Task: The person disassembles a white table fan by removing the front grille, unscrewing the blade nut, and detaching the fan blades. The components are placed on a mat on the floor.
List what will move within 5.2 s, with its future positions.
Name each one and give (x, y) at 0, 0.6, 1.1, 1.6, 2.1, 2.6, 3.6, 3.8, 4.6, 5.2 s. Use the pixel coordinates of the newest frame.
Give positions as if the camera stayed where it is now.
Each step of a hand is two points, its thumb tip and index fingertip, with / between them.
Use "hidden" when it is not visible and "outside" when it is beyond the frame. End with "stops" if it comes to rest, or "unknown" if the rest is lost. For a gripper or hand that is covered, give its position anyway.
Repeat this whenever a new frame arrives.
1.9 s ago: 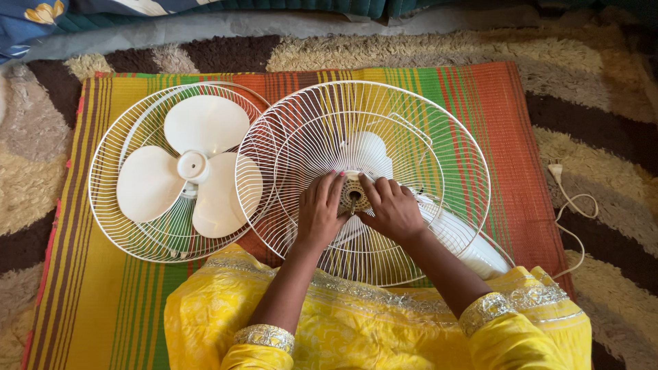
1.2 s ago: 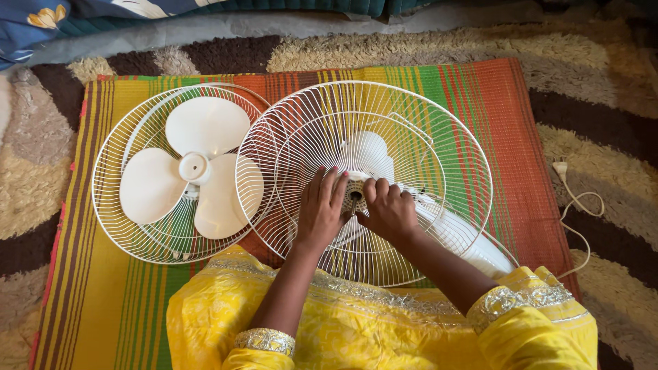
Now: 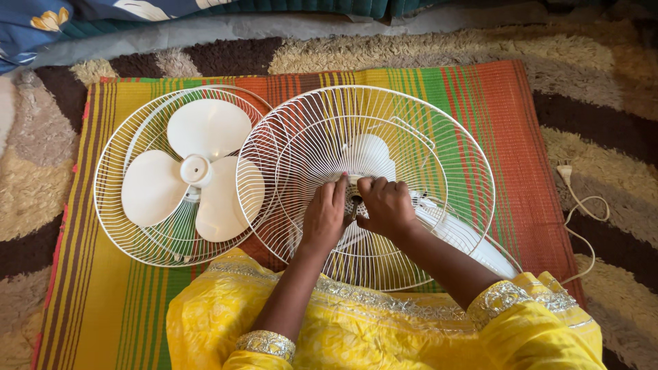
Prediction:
white wire rear fan grille: (365, 188) (365, 190) (368, 188) (369, 190) (367, 185) (364, 184) (383, 154) (385, 153) (388, 151) (393, 146)
white plastic grille lock nut: (356, 196) (356, 198) (358, 196) (360, 195) (359, 193) (354, 190) (376, 164) (380, 161) (384, 160) (389, 151)
white fan motor and stand: (442, 227) (444, 227) (448, 227) (447, 227) (446, 224) (443, 223) (445, 209) (447, 208) (447, 206) (452, 204)
left hand: (330, 205)/(341, 175) (342, 195)/(349, 184) (356, 196)/(355, 185) (355, 199)/(357, 185) (345, 189)/(355, 177) (290, 174)/(258, 139) (274, 167)/(273, 161) (274, 166)/(274, 158) (266, 153)/(278, 142) (281, 188)/(289, 177)
right hand: (358, 220)/(379, 188) (356, 221)/(381, 194) (354, 217)/(381, 195) (356, 221)/(382, 195) (353, 217)/(381, 192) (351, 216)/(379, 189) (358, 165)/(392, 146) (361, 161)/(395, 143) (363, 156)/(398, 138) (374, 139)/(401, 135)

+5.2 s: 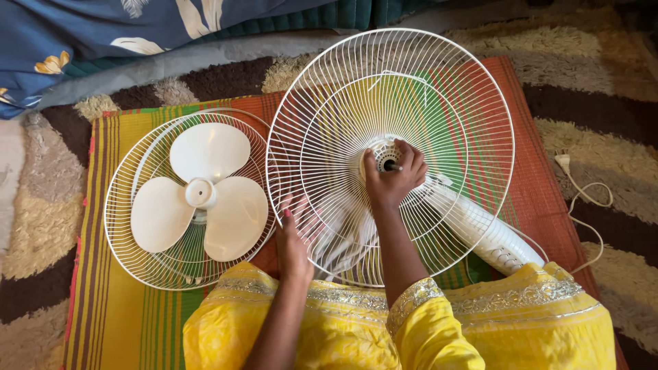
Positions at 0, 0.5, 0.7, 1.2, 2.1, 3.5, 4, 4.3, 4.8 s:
white wire rear fan grille: (390, 157) (392, 157) (393, 154) (389, 154) (387, 152) (390, 161) (381, 187) stops
white plastic grille lock nut: (387, 162) (390, 160) (390, 160) (386, 162) (386, 161) (388, 169) (384, 188) stops
white fan motor and stand: (455, 211) (458, 210) (459, 210) (457, 213) (456, 208) (462, 215) (462, 229) (460, 232) (457, 236)
left hand: (282, 210)/(289, 197) (316, 239)/(321, 237) (316, 234)/(314, 223) (281, 198)/(286, 183) (282, 208)/(290, 192) (299, 217)/(298, 211) (303, 256)/(298, 244) (302, 250)/(273, 241) (364, 238)/(349, 161)
right hand: (370, 152)/(397, 145) (373, 147)/(401, 143) (362, 167)/(402, 140) (366, 179)/(393, 137) (369, 162)/(396, 135) (367, 191)/(382, 144) (365, 212)/(374, 165) (364, 197)/(377, 162) (361, 198)/(382, 168)

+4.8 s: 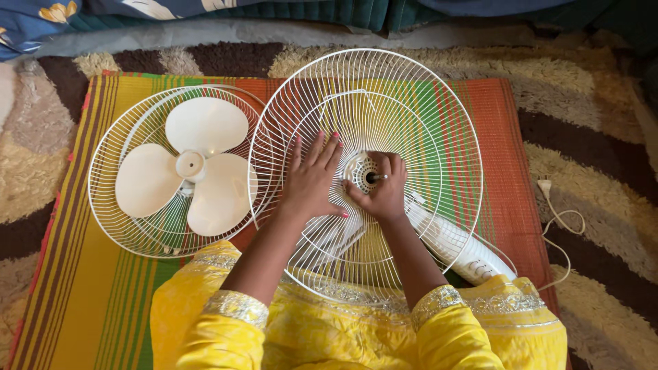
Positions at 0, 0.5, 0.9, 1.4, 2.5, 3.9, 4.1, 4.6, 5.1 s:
white wire rear fan grille: (366, 177) (365, 173) (367, 172) (369, 174) (360, 166) (361, 168) (358, 166) (352, 170) (353, 176)
left hand: (345, 220)/(341, 143) (353, 214)/(339, 141) (358, 211)/(340, 139) (359, 211)/(342, 139) (367, 212)/(372, 134) (378, 204)/(366, 144) (377, 205)/(376, 140) (383, 196)/(379, 162) (385, 183)/(377, 164)
right hand: (347, 181)/(372, 155) (346, 178)/(375, 157) (345, 176)/(378, 156) (347, 176)/(380, 156) (366, 190)/(388, 154) (370, 188)/(389, 159) (388, 179)/(389, 157) (449, 169)/(469, 154) (472, 173)/(461, 167)

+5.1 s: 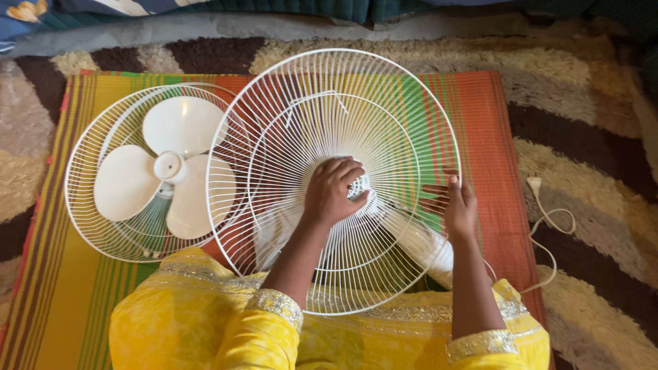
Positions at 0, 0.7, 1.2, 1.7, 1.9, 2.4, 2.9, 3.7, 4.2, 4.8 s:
left hand: (366, 189)/(358, 170) (365, 185)/(358, 171) (363, 184)/(356, 174) (360, 180)/(355, 173) (359, 174)/(352, 171) (354, 160)/(342, 157) (364, 200)/(351, 161) (340, 205)/(342, 159) (353, 211)/(335, 168) (362, 201)/(324, 178)
right hand: (454, 177)/(444, 171) (452, 202)/(445, 198) (439, 236)/(433, 231) (435, 249)/(430, 243) (433, 251)/(429, 243) (419, 259)/(427, 250) (407, 254)/(425, 251) (343, 197)/(367, 171) (378, 204)/(387, 186) (387, 216)/(395, 194)

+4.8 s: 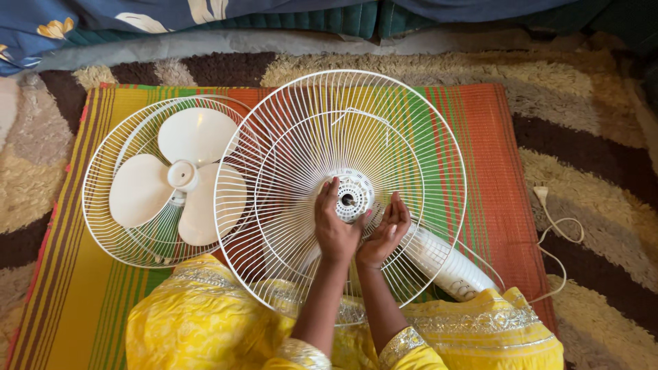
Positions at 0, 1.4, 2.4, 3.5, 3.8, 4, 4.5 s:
left hand: (370, 208)/(333, 185) (339, 226)/(347, 172) (347, 231)/(363, 168) (375, 194)/(348, 176) (373, 185)/(341, 184) (376, 205)/(346, 174) (358, 229)/(369, 185)
right hand: (395, 224)/(403, 202) (336, 214)/(367, 189) (369, 212)/(392, 185) (387, 202)/(409, 183) stops

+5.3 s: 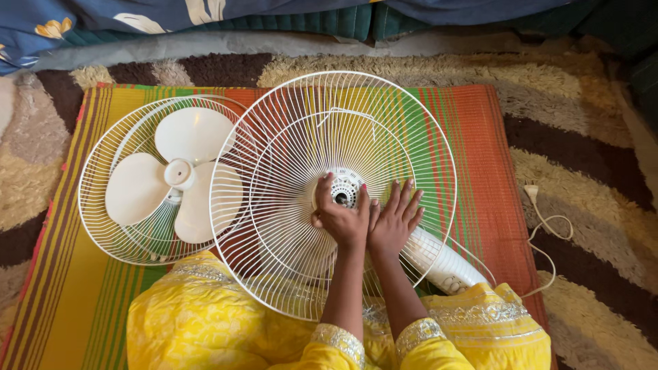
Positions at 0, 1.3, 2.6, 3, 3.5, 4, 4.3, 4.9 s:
left hand: (364, 184)/(329, 182) (366, 195)/(331, 193) (372, 202)/(324, 187) (346, 228)/(338, 176) (372, 206)/(329, 185) (358, 217)/(334, 183) (369, 202)/(327, 193) (356, 221)/(331, 180)

